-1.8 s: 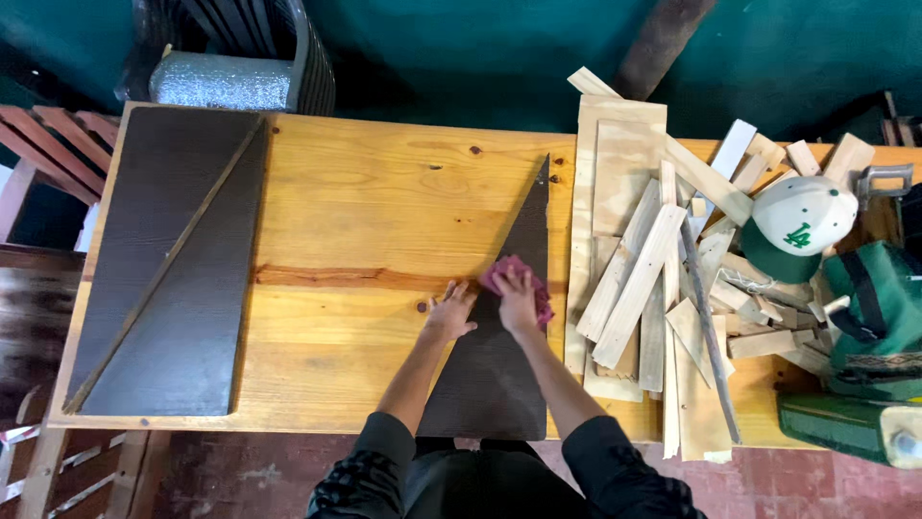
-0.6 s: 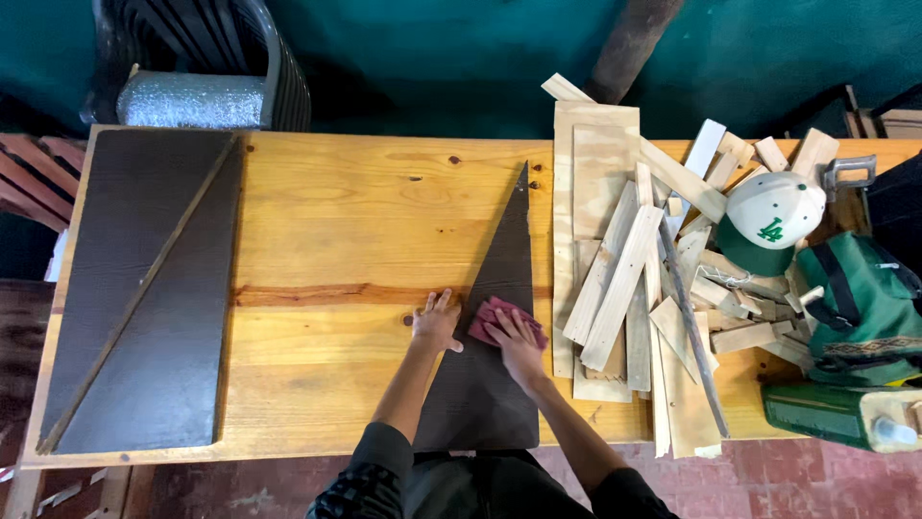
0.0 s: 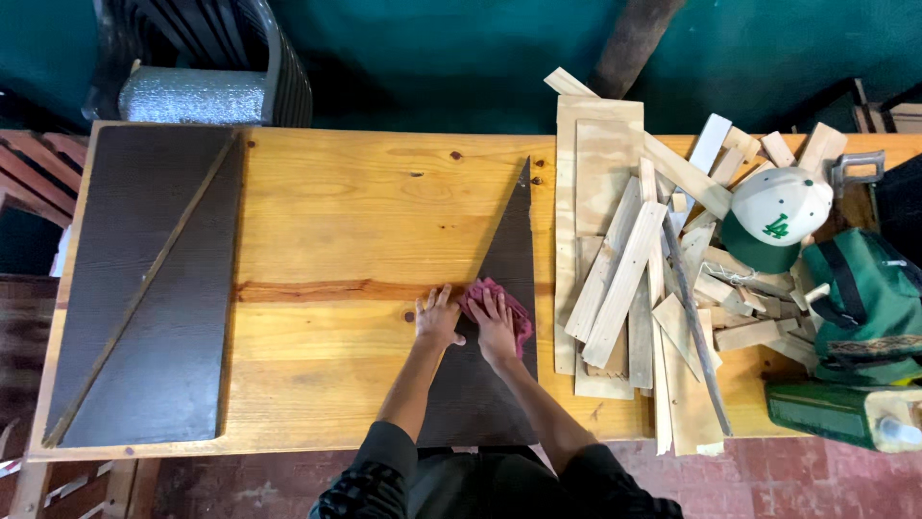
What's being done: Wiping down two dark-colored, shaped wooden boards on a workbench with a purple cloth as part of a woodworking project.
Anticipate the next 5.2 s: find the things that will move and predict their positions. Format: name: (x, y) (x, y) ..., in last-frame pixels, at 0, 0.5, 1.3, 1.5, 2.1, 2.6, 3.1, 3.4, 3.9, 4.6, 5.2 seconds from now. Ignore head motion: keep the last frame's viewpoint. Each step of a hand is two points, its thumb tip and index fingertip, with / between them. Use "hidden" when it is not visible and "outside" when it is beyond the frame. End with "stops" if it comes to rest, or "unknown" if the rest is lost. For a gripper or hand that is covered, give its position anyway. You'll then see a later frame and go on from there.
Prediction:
purple cloth: (497, 310) (523, 307) (516, 317) (520, 297) (508, 329) (521, 291) (508, 323) (523, 288) (502, 307) (517, 286) (522, 326)
left hand: (464, 344)/(457, 306) (460, 343)/(463, 298) (458, 344)/(464, 289) stops
right hand: (482, 328)/(468, 301) (526, 321)/(513, 303) (520, 331)/(503, 316) (520, 310)/(510, 288) (501, 348)/(486, 328) (517, 302)/(506, 277) (502, 340)/(484, 323) (524, 303)/(518, 282) (494, 325)/(477, 302) (506, 292)/(502, 269) (515, 344)/(502, 324)

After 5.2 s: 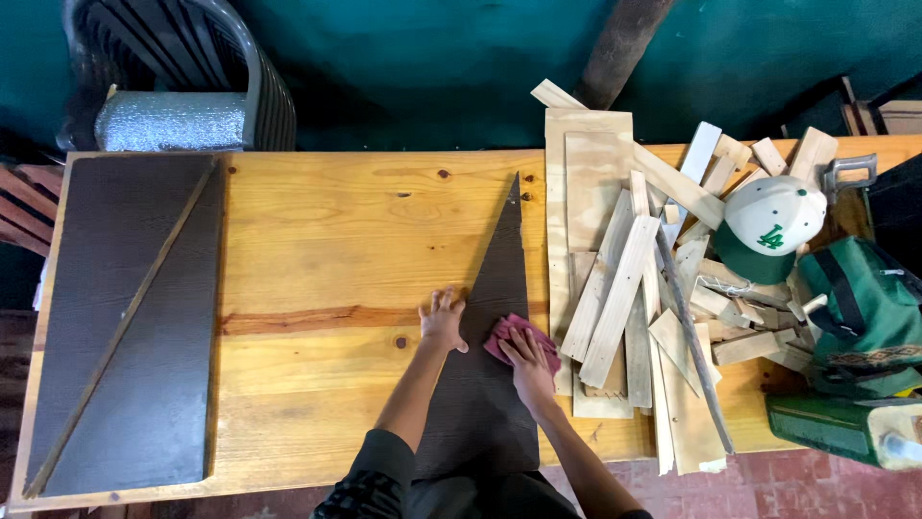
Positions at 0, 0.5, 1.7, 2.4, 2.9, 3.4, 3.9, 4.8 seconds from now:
purple cloth: (520, 343) (518, 292) (513, 326) (501, 311) (524, 285) (503, 316) (518, 261) (518, 252)
left hand: (466, 352)/(463, 303) (463, 352)/(468, 291) (470, 353)/(467, 298) (469, 352)/(463, 307) (467, 351)/(467, 296) (471, 347)/(467, 298) (468, 349)/(467, 293) (468, 337)/(473, 274)
right hand: (513, 362)/(499, 341) (513, 301)/(505, 277) (506, 343)/(489, 324) (488, 325)/(473, 302) (524, 296)/(513, 276) (492, 329)/(480, 313) (514, 264)/(506, 247) (509, 260)/(499, 241)

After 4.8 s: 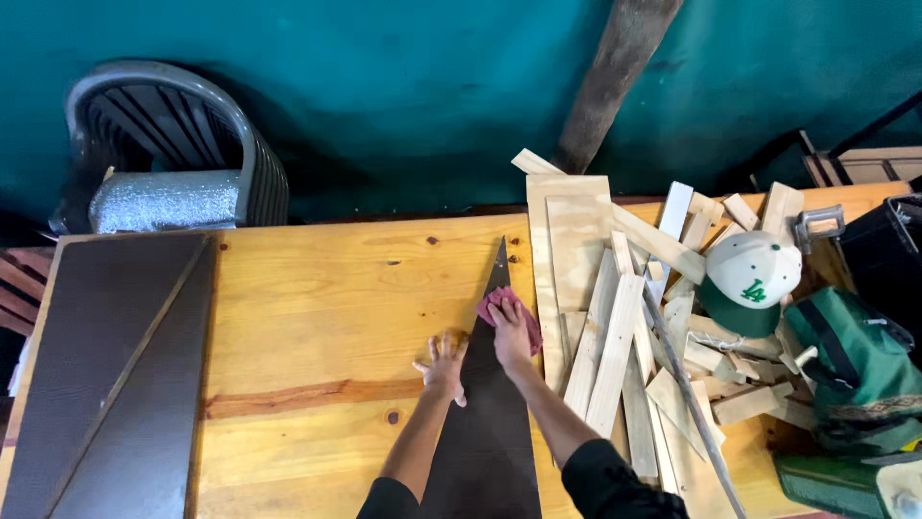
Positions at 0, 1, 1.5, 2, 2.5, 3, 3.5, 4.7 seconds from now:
purple cloth: (509, 316) (494, 337) (503, 306) (512, 306) (506, 330) (507, 289) (510, 270) (509, 256)
right hand: (500, 324)/(489, 305) (493, 355)/(470, 330) (497, 318)/(483, 293) (516, 320)/(499, 296) (503, 344)/(483, 330) (499, 298)/(483, 277) (514, 282)/(504, 266) (507, 267)/(494, 248)

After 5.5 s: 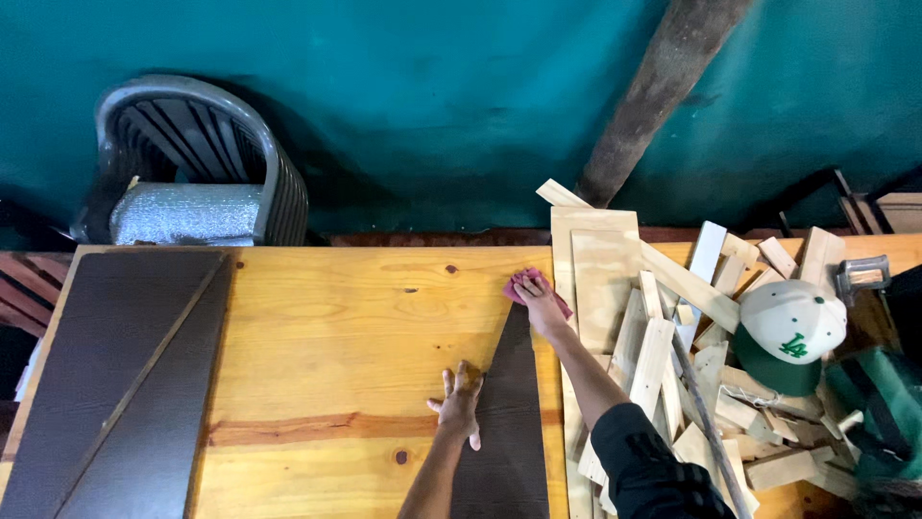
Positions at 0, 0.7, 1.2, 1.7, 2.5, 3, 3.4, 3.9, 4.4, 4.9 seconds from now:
purple cloth: (534, 291) (511, 385) (511, 451) outside outside outside outside outside outside outside
left hand: (476, 450)/(484, 376) (468, 457)/(471, 397) (466, 501)/(461, 466) outside outside outside outside outside outside outside
right hand: (534, 307)/(513, 281) (502, 403)/(482, 380) (505, 471)/(483, 443) outside outside outside outside outside outside outside

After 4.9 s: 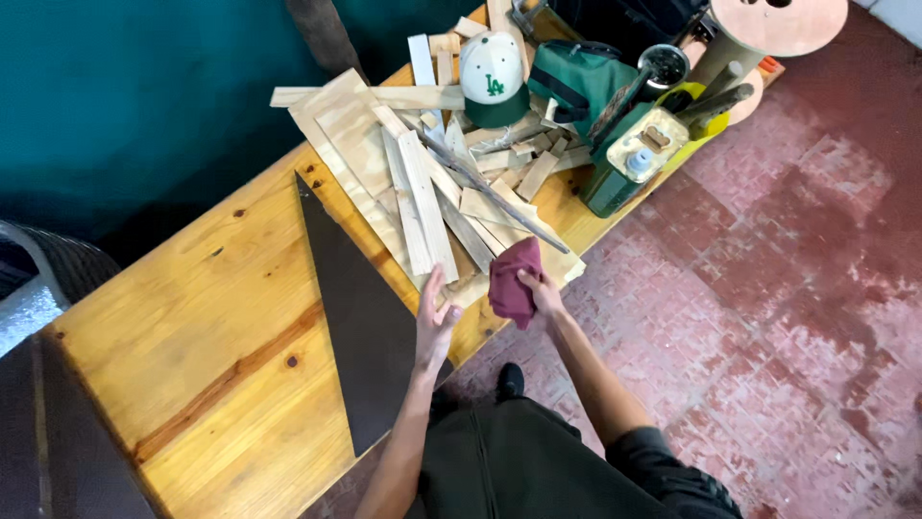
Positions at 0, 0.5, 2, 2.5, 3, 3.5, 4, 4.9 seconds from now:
purple cloth: (514, 281) (513, 240) (522, 235) stops
dark tapered wooden board with blunt tip: (12, 440) (12, 440) (12, 440) (12, 440) (12, 440) (12, 440) (12, 440) (8, 465)
left hand: (463, 308)/(437, 265) (458, 313)/(432, 273) (372, 382)/(311, 347) (271, 442)/(212, 403) (239, 455)/(181, 422) outside outside outside
right hand: (517, 272)/(527, 262) (524, 245)/(532, 238) (415, 326)/(411, 274) (310, 380)/(316, 325) (284, 386)/(283, 332) (234, 436)/(224, 384) outside/(104, 491) outside

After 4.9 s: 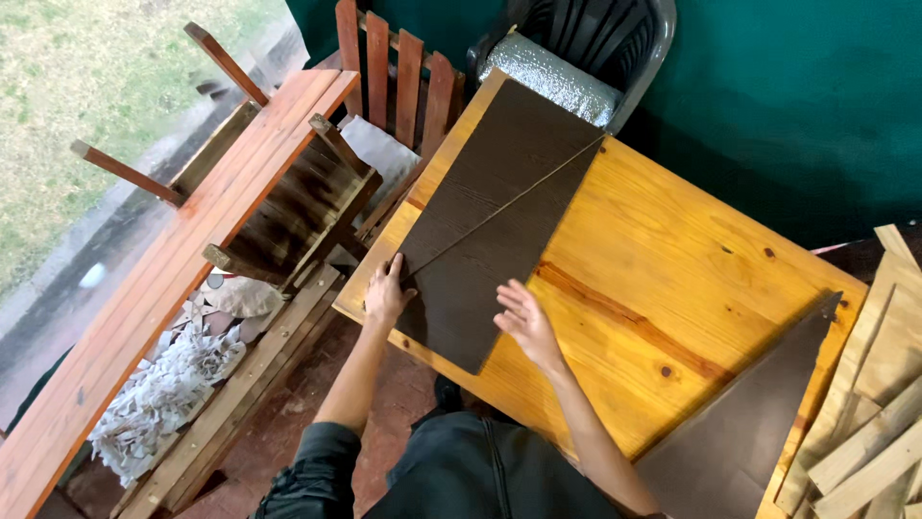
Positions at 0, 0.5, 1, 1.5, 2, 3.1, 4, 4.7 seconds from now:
dark tapered wooden board with blunt tip: (497, 166) (498, 165) (496, 178) (536, 201) (529, 242) (699, 329) (704, 362) (729, 348)
left hand: (414, 293)/(400, 255) (400, 283)/(400, 251) (435, 305)/(417, 269) (441, 375)/(431, 336) (420, 419)/(416, 373) (590, 501)/(580, 457) (644, 518)/(634, 482) (675, 485)/(661, 413)
right hand: (495, 320)/(514, 279) (465, 288)/(466, 276) (490, 217)/(498, 216) (533, 253)/(511, 249) (519, 298)/(518, 287) (708, 398)/(697, 384) (728, 432)/(723, 415) (737, 503)/(774, 494)

